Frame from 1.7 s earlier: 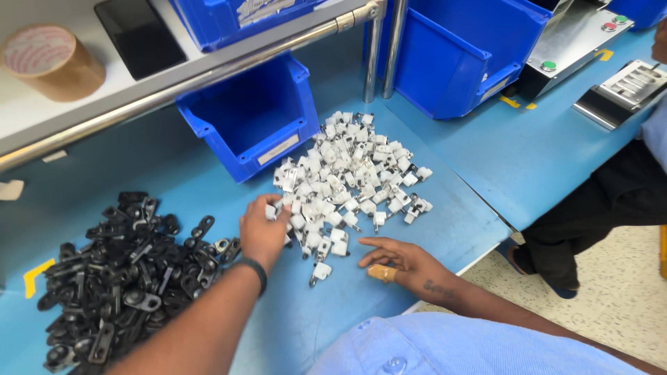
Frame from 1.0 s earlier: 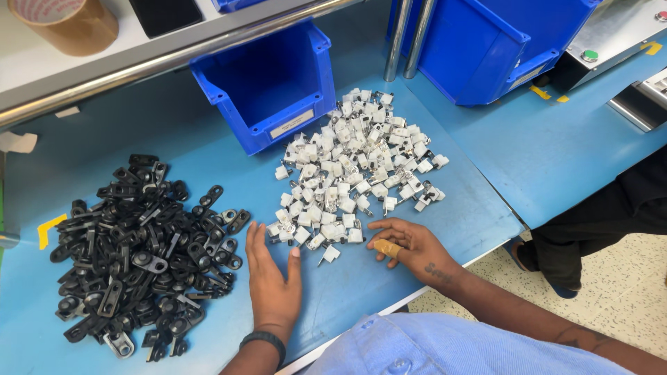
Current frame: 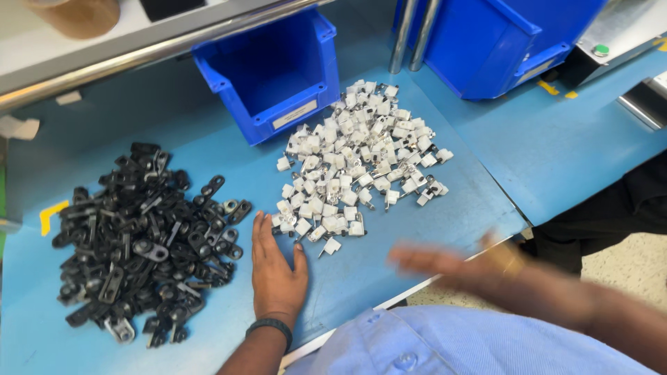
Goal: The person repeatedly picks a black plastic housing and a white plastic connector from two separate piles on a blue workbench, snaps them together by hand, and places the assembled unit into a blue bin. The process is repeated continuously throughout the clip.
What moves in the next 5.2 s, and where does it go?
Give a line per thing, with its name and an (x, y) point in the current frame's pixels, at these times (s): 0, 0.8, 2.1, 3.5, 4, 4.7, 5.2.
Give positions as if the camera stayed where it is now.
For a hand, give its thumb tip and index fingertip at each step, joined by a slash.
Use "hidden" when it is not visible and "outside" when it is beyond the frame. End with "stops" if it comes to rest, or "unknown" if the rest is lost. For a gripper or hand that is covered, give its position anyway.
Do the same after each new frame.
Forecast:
pile of white plastic connectors: (357, 159) (357, 159) (357, 159) (369, 151) (391, 165) (397, 166) (379, 173)
left hand: (295, 246)/(264, 214) (294, 248)/(264, 216) (291, 247)/(266, 218) (308, 126)/(293, 118) (346, 143)/(339, 132) (353, 170)/(345, 149) (335, 245)/(321, 199)
right hand: (475, 232)/(404, 239) (516, 211)/(417, 213) (494, 263)/(390, 244) (360, 85)/(347, 83) (388, 123)/(368, 122) (373, 158)/(349, 145) (347, 195)/(331, 173)

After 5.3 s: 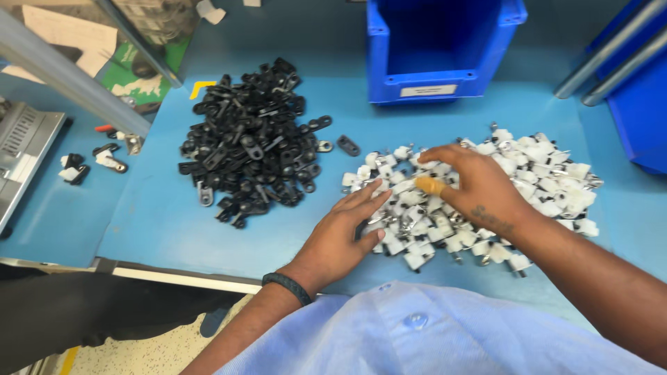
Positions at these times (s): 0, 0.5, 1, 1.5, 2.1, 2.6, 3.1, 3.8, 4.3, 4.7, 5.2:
pile of white plastic connectors: (469, 200) (428, 211) stops
black plastic housing: (348, 146) (361, 148) (361, 158) (375, 169) (383, 155) (397, 177) (472, 176) (442, 198) (398, 160) (381, 154) (371, 172)
white plastic connector: hidden (400, 159) (403, 160) (385, 148) (410, 136) (382, 183) (465, 157) (379, 187) (346, 153) (337, 153) (322, 178)
left hand: (380, 236)/(389, 191) (330, 152)/(338, 131) (345, 166)/(352, 149) (361, 172)/(366, 148) (362, 161)/(377, 146) (371, 178)/(385, 167) (388, 202)/(427, 116) (346, 222)/(389, 144) (344, 188)/(360, 142) (353, 188)/(332, 121) (347, 205)/(310, 170)
right hand: (418, 183)/(416, 159) (404, 164)/(405, 158) (423, 165)/(421, 160) (397, 168)/(396, 144) (414, 168)/(423, 130) (394, 196)/(401, 160) (471, 198)/(481, 166) (413, 203)/(413, 191) (390, 186)/(374, 161) (424, 199)/(393, 164) (395, 220)/(382, 153)

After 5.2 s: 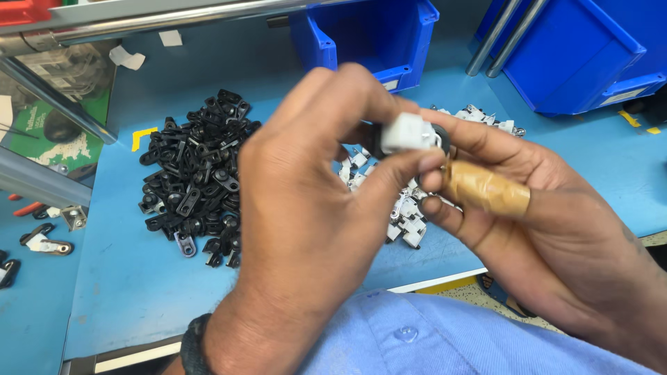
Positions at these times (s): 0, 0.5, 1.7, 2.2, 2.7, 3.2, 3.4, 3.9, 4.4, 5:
black plastic housing: (406, 140) (437, 150) (241, 237) (37, 264) (37, 264) (37, 264) (37, 264) hidden hidden hidden
white plastic connector: (407, 134) (432, 194) (236, 230) (25, 268) (25, 268) (25, 268) (25, 268) hidden hidden hidden
black plastic housing: hidden hidden hidden hidden (288, 187) (286, 192) (299, 199) (369, 163) (411, 159) (485, 99)
white plastic connector: hidden hidden hidden hidden (327, 177) (331, 175) (344, 154) (382, 158) (434, 156) (513, 99)
left hand: (440, 150)/(408, 124) (430, 143)/(437, 135) (217, 231)/(224, 233) (137, 228)/(130, 213) (284, 196)/(294, 184) (304, 186)/(292, 190) (299, 178)/(306, 185) (370, 153)/(375, 153) (423, 161)/(426, 148) (508, 120)/(496, 77)
right hand: (469, 158)/(419, 117) (457, 151)/(453, 144) (341, 224)/(336, 191) (327, 191)/(321, 181) (346, 178)/(347, 168) (327, 183)/(328, 171) (328, 168)/(333, 156) (378, 174)/(381, 152) (441, 172)/(437, 155) (547, 105)/(532, 85)

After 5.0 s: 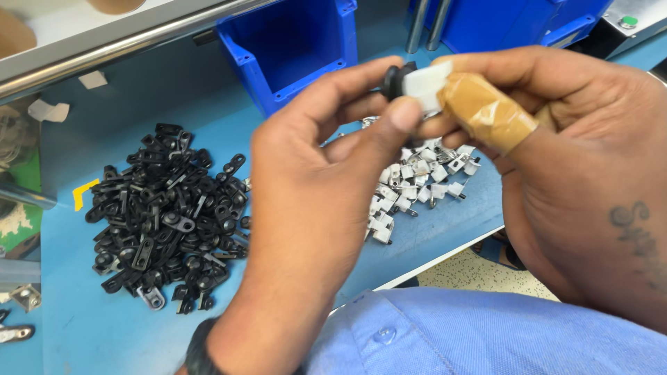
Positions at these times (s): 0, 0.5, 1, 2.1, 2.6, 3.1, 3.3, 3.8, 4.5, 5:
black plastic housing: (398, 94) (460, 148) (436, 131) (467, 124) (389, 90) (298, 134) (253, 171) (228, 193) (72, 320) outside
white plastic connector: (427, 87) (464, 140) (437, 114) (444, 188) (374, 139) (282, 143) (236, 189) (207, 215) (93, 299) outside
white plastic connector: hidden hidden hidden hidden hidden hidden hidden hidden (362, 165) (368, 141)
left hand: (422, 114)/(406, 67) (462, 169)/(464, 103) (449, 141)/(420, 119) (453, 139)/(462, 120) (377, 91)/(394, 79) (322, 113)/(343, 95) (311, 141)/(304, 106) (315, 157)/(313, 123) (100, 307)/(95, 308) (224, 257)/(218, 240)
right hand: (459, 89)/(442, 70) (490, 123)/(445, 138) (489, 125)/(437, 126) (495, 134)/(484, 124) (424, 91)/(404, 95) (362, 153)/(367, 100) (349, 147)/(342, 120) (331, 130)/(320, 136) (358, 181)/(355, 164) (365, 153)/(366, 140)

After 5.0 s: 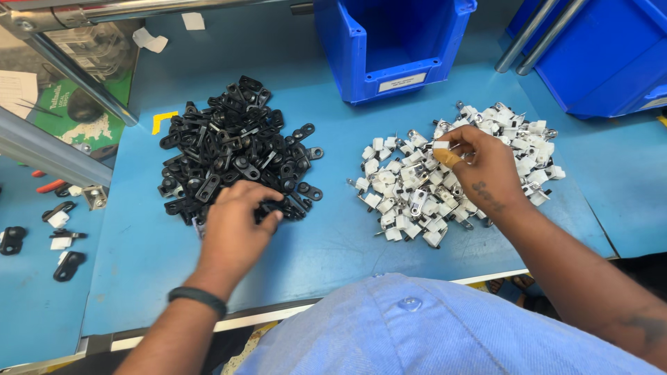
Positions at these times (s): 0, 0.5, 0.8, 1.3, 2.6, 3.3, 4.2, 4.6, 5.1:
black plastic housing: (267, 209) (291, 214) (298, 174) (370, 162) (443, 86) (433, 80) (396, 119) (351, 132) (326, 133)
white plastic connector: (441, 146) (380, 178) (372, 186) (389, 152) (446, 72) (435, 58) (389, 169) (349, 156) (330, 140)
left hand: (275, 220)/(274, 202) (297, 227)/(297, 212) (313, 181)/(303, 173) (365, 146)/(373, 136) (438, 115)/(439, 50) (434, 93)/(401, 69) (395, 129)/(389, 111) (337, 109)/(366, 112) (312, 115)/(325, 95)
right hand: (435, 157)/(439, 144) (376, 193)/(374, 181) (369, 200)/(363, 188) (393, 166)/(391, 137) (460, 90)/(444, 98) (480, 98)/(442, 85) (437, 118)/(418, 90) (409, 127)/(394, 127) (358, 167)/(365, 120)

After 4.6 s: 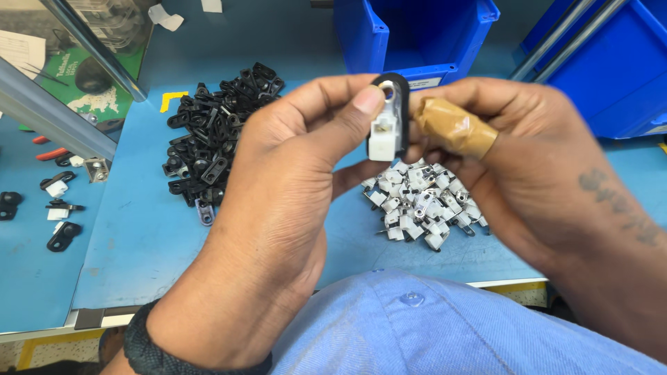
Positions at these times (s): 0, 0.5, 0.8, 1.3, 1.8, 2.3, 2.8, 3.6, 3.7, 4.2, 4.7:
black plastic housing: (390, 112) (356, 117) (320, 201) (218, 213) (71, 229) stops
white plastic connector: (384, 138) (357, 125) (323, 191) (220, 203) (72, 221) stops
black plastic housing: hidden hidden hidden hidden (306, 195) (317, 185) (375, 158) (446, 98) (439, 78) (449, 123) (427, 103)
white plastic connector: hidden hidden hidden hidden (390, 193) (382, 196) (400, 153) (470, 69) (461, 62) (440, 101) (427, 84)
left hand: (368, 93)/(393, 100) (337, 100)/(351, 81) (291, 196)/(301, 199) (74, 189)/(59, 178) (310, 205)/(313, 191) (320, 200)/(322, 188) (387, 160)/(385, 150) (464, 109)/(440, 59) (459, 92)/(437, 43) (448, 125)/(462, 72) (443, 112)/(415, 97)
right hand: (432, 120)/(416, 120) (379, 155)/(391, 109) (360, 200)/(353, 170) (402, 204)/(405, 190) (389, 200)/(390, 189) (390, 203)/(385, 193) (402, 166)/(399, 148) (487, 82)/(475, 68) (491, 73)/(479, 54) (475, 99)/(455, 113) (474, 113)/(436, 105)

